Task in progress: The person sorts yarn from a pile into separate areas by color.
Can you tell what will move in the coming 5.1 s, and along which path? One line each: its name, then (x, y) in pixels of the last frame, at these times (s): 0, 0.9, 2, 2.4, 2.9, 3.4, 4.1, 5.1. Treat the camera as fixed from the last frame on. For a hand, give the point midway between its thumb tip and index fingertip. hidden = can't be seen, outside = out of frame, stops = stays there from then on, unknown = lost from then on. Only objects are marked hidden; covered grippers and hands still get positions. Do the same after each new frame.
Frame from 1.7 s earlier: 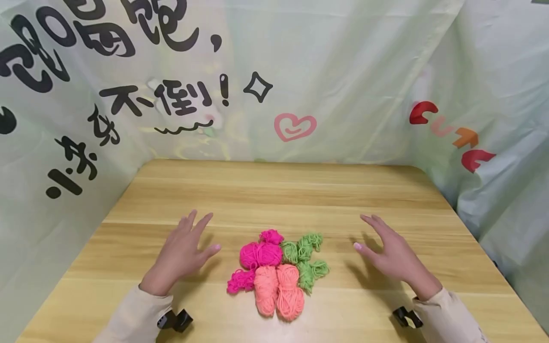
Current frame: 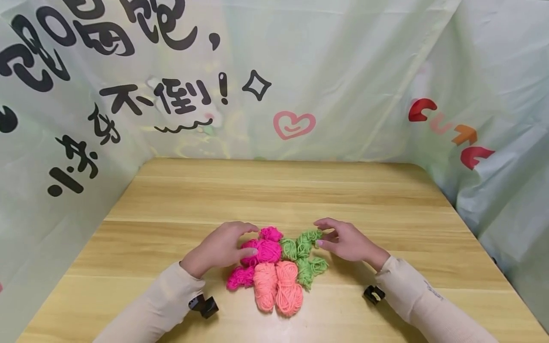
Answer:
small green yarn bundle: (309, 240) (308, 239) (308, 241) (308, 244) (309, 242) (311, 238) (316, 233) (322, 224)
left hand: (262, 243) (287, 245) (293, 253) (293, 253) (293, 253) (293, 251) (297, 251) (299, 251)
right hand: (321, 235) (308, 240) (308, 246) (309, 249) (312, 247) (311, 243) (315, 237) (322, 227)

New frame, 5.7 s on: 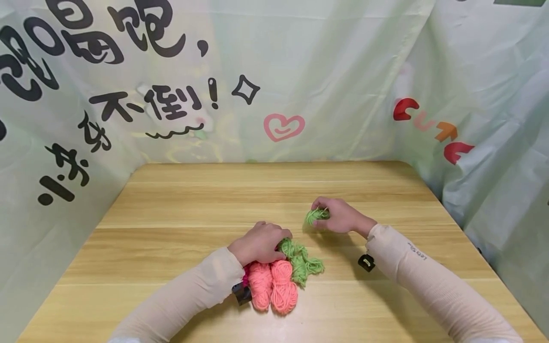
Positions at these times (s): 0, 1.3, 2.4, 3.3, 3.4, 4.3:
small green yarn bundle: (317, 216) (327, 205) (336, 196) (343, 193) stops
green yarn bundle with loose tail: (289, 250) (291, 248) (298, 234) (302, 213) (302, 212) (300, 198)
left hand: (294, 251) (296, 248) (305, 235) (309, 212) (309, 211) (308, 202)
right hand: (317, 218) (328, 206) (337, 198) (344, 194) (344, 194) (349, 192)

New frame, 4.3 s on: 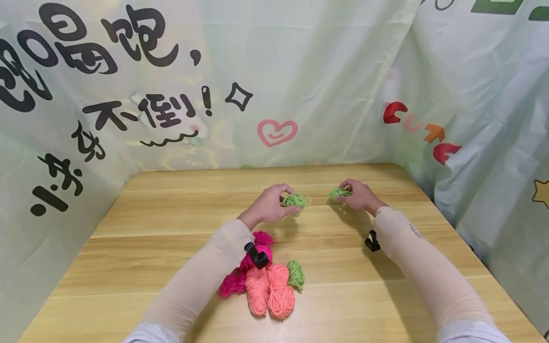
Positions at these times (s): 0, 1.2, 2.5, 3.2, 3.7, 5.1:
green yarn bundle with loose tail: (294, 201) (300, 194) (303, 191) (303, 198) (309, 197) (314, 196)
left hand: (302, 205) (312, 197) (316, 190) (313, 190) (319, 188) (322, 196)

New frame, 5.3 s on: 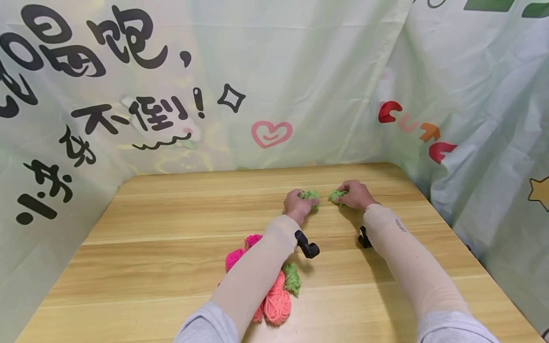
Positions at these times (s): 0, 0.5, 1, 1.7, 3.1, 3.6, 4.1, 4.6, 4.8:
green yarn bundle with loose tail: (311, 197) (315, 198) (322, 196) stops
left hand: (319, 198) (320, 198) (326, 199) (334, 200) (322, 204) (317, 193) (313, 198) (302, 204) (298, 206)
right hand: (342, 197) (342, 198) (343, 198) (344, 196) (347, 188) (345, 186) (341, 187) (337, 193) (333, 196)

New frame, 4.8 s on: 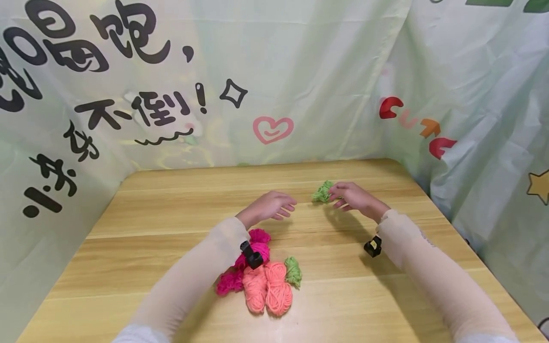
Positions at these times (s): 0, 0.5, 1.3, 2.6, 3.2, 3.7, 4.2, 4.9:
left hand: (299, 201) (291, 210) (275, 228) (261, 253) (260, 259) stops
right hand: (334, 191) (323, 204) (308, 237) (296, 269) (292, 273) (296, 273) stops

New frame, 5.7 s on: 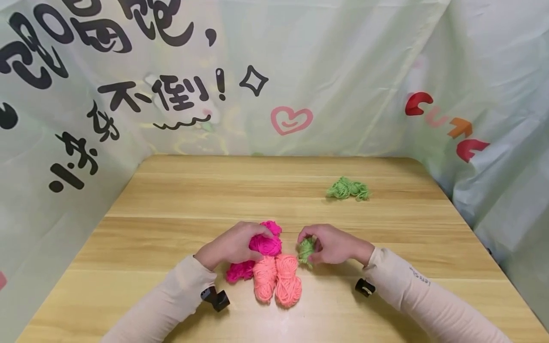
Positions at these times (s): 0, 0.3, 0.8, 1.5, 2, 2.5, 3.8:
small green yarn ball: (306, 251) (306, 246) (306, 239) (308, 229) (311, 223) (312, 215) (316, 204)
right hand: (309, 256) (309, 250) (309, 243) (311, 232) (313, 224) (315, 217) (319, 204)

